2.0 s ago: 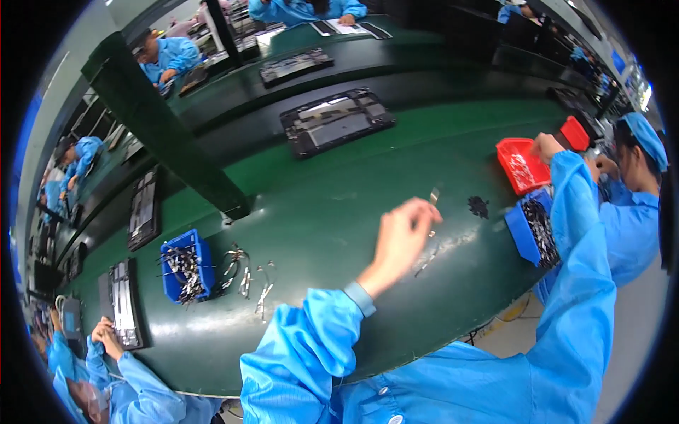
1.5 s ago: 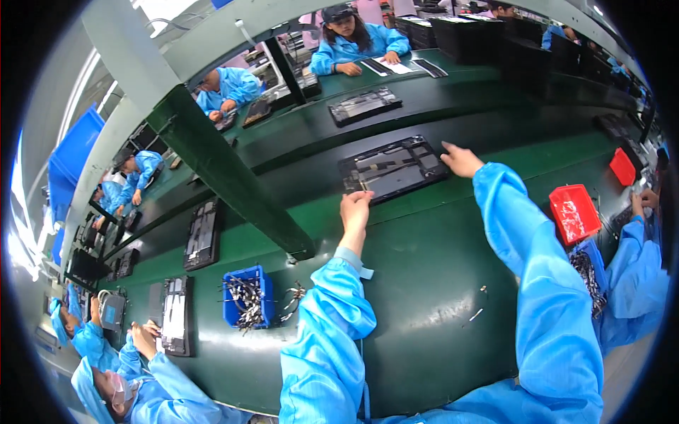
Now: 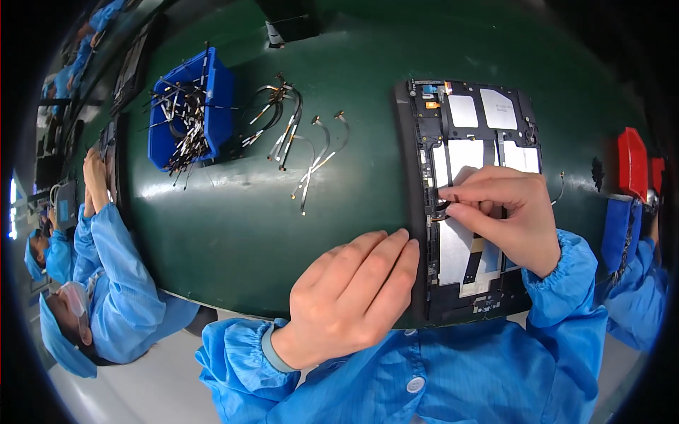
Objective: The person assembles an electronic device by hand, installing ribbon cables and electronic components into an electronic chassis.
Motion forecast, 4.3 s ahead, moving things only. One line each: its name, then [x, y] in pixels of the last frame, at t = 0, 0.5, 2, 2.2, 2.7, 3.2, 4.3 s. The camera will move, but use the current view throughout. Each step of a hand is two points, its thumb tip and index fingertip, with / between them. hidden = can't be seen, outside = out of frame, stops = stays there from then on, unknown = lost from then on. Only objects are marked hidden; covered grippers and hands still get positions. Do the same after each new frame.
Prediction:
black tablet chassis with silver panels: [474, 196] [474, 196] [474, 196] [474, 196] [474, 196] [474, 196] [490, 201]
curved black ribbon cable: [447, 191] [441, 195] [446, 178] [444, 179] [446, 179] [452, 182] [466, 176]
left hand: [383, 265]/[407, 244] [399, 242]/[422, 223] [423, 235]/[439, 223] [421, 235]/[439, 223] [425, 235]/[439, 223] [437, 249]/[446, 231] [450, 262]/[421, 184]
right hand: [458, 209]/[446, 189] [451, 215]/[442, 188] [453, 164]/[449, 153] [451, 162]/[449, 152] [452, 161]/[450, 154] [476, 213]/[472, 191] [480, 243]/[469, 228]

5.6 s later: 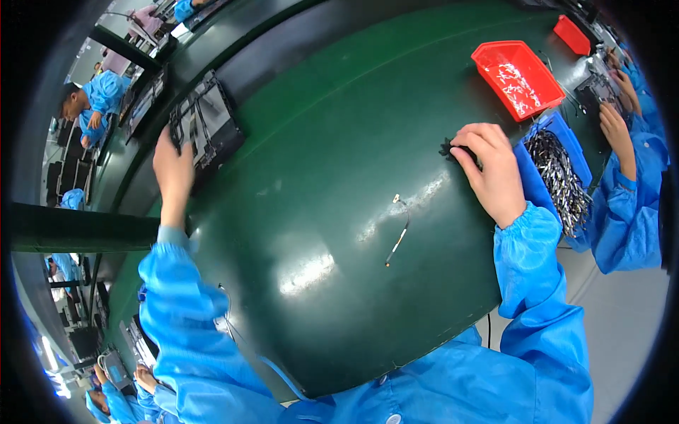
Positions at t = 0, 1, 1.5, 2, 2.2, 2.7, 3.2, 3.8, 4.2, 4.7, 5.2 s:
black tablet chassis with silver panels: [206, 122] [158, 187] stops
thin ribbon cable with gold connector: [403, 230] [348, 244] [351, 246] [352, 243] [360, 244] [362, 245] [368, 244] [371, 248] [247, 288] hidden hidden
small black rubber piece: hidden [421, 195] [424, 206] [419, 215] [416, 215] [384, 225] [357, 238] hidden hidden hidden hidden
left hand: [192, 147]/[179, 131] [347, 274]/[355, 247] [354, 280]/[358, 260] [353, 277]/[357, 261] [358, 278]/[361, 262] [358, 280]/[361, 265] [365, 279]/[363, 265] [368, 287]/[363, 273] [267, 308]/[265, 289] [254, 295]/[249, 282] [284, 272]/[282, 257]
right hand: [460, 151]/[462, 146] [433, 203]/[427, 194] [437, 213]/[431, 202] [432, 220]/[427, 208] [425, 215]/[419, 207] [404, 220]/[390, 217] [368, 236]/[358, 231] [398, 240]/[357, 237] [451, 307]/[423, 298] [426, 217]/[413, 176] unknown

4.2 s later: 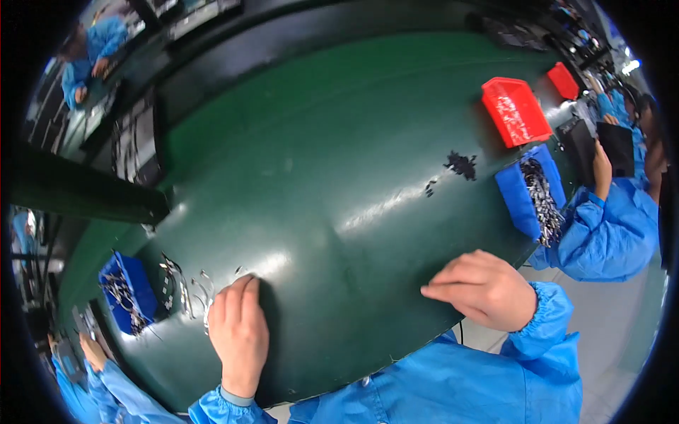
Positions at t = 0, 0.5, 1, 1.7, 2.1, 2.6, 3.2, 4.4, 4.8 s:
clear plastic bag with white label: hidden hidden hidden hidden hidden [212, 339] [184, 190] [360, 346] [360, 327]
bunch of ribbon cables with gold connectors: hidden hidden hidden hidden hidden [250, 358] [174, 238] [351, 355] [347, 315]
left hand: [254, 302]/[254, 280] [245, 286]/[242, 269] [293, 257]/[296, 239] [297, 320]/[297, 308] [248, 326]/[247, 313] [217, 388]/[168, 284] [177, 225]/[168, 196] [348, 348]/[340, 328] [351, 341]/[342, 337]
right hand: [455, 294]/[433, 285] [420, 216]/[414, 176] unknown

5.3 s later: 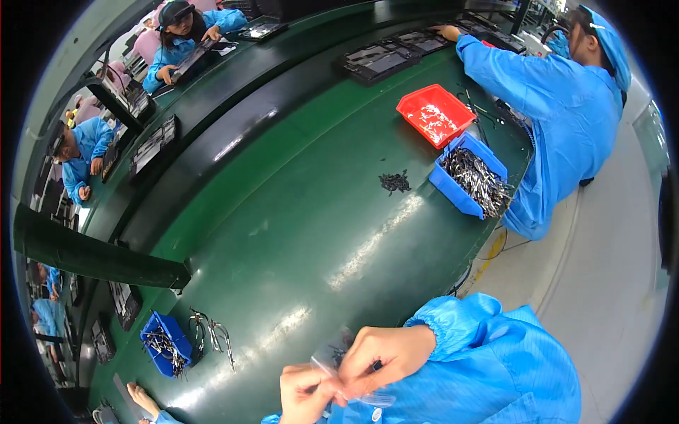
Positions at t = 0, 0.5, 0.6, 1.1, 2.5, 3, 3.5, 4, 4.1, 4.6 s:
clear plastic bag with white label: [345, 371] [341, 364] [354, 374] [336, 338] [351, 257] [381, 241] [363, 233] [365, 230] [372, 235] [368, 223]
bunch of ribbon cables with gold connectors: [344, 352] [335, 346] [348, 364] [330, 336] [343, 259] [379, 244] [380, 240] [373, 237] [376, 240] [372, 225]
left hand: [334, 371]/[332, 389] [348, 385]/[344, 395] [364, 401]/[361, 406] [342, 366]/[336, 384] [337, 277]/[331, 253] [350, 226]/[351, 219] [319, 206]/[320, 202] [335, 207]/[331, 207] [346, 211]/[340, 212] [349, 207]/[349, 206]
right hand: [348, 392]/[358, 391] [355, 397]/[358, 388] [370, 407]/[372, 400] [363, 322]/[363, 318] [376, 271]/[371, 259] [399, 250]/[394, 248] [401, 255]/[399, 255] [406, 245]/[405, 236] [404, 246]/[400, 236] [392, 231]/[379, 202]

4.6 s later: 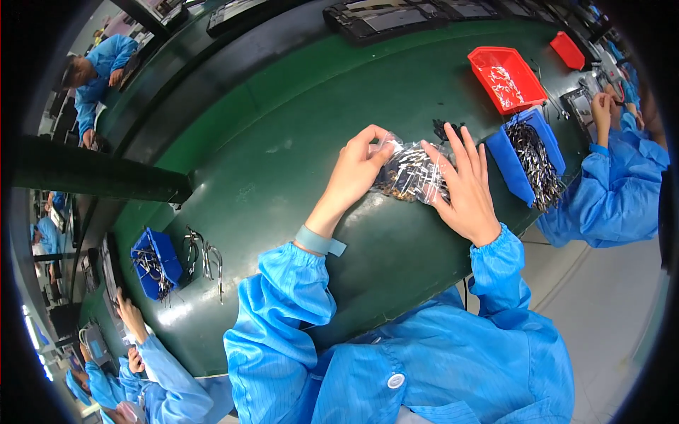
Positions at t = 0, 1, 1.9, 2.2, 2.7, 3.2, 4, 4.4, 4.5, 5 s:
clear plastic bag with white label: [408, 170] [370, 150] [363, 149] [387, 154] [402, 148] [346, 156] [498, 76] [518, 75] stops
bunch of ribbon cables with gold connectors: [414, 174] [438, 196] [434, 200] [447, 212] [447, 212] [447, 212] [446, 201] [442, 192] stops
black tablet chassis with silver panels: [384, 18] [384, 18] [384, 18] [384, 18] [384, 18] [384, 18] [384, 18] [307, 39] [295, 47] [252, 138]
left hand: [392, 146]/[392, 145] [348, 110]/[358, 111] [334, 107]/[346, 109] [358, 102]/[371, 105] [364, 94]/[379, 91] [299, 109]/[315, 107] [443, 207]/[426, 153] [276, 72]/[248, 77] [271, 75]/[249, 79] [313, 150]/[291, 153]
right hand: [433, 186]/[428, 151] [443, 198]/[458, 173] [436, 187]/[430, 174] [435, 191]/[433, 174] [431, 188]/[431, 184] [435, 201]/[449, 173] [523, 68]/[511, 49] [384, 36]/[395, 27] [355, 45]/[374, 32] [296, 66]/[287, 55]

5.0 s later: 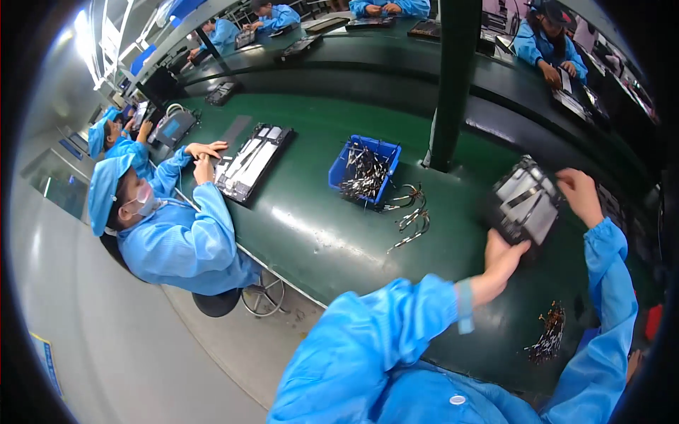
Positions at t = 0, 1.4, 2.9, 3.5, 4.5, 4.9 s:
black tablet chassis with silver panels: [526, 204] [502, 238] stops
curved black ribbon cable: hidden [473, 302] [481, 308] [497, 249] [483, 266] [480, 260]
left hand: [526, 243]/[509, 228] [491, 309]/[499, 299] [475, 293]/[482, 287] [461, 242]/[474, 226] [469, 230]/[474, 229] [478, 241]/[486, 238]
right hand: [558, 189]/[559, 177] [506, 309]/[510, 299] [498, 282]/[491, 262] [491, 224]/[493, 218] [502, 223]/[501, 219] [500, 220]/[499, 214]

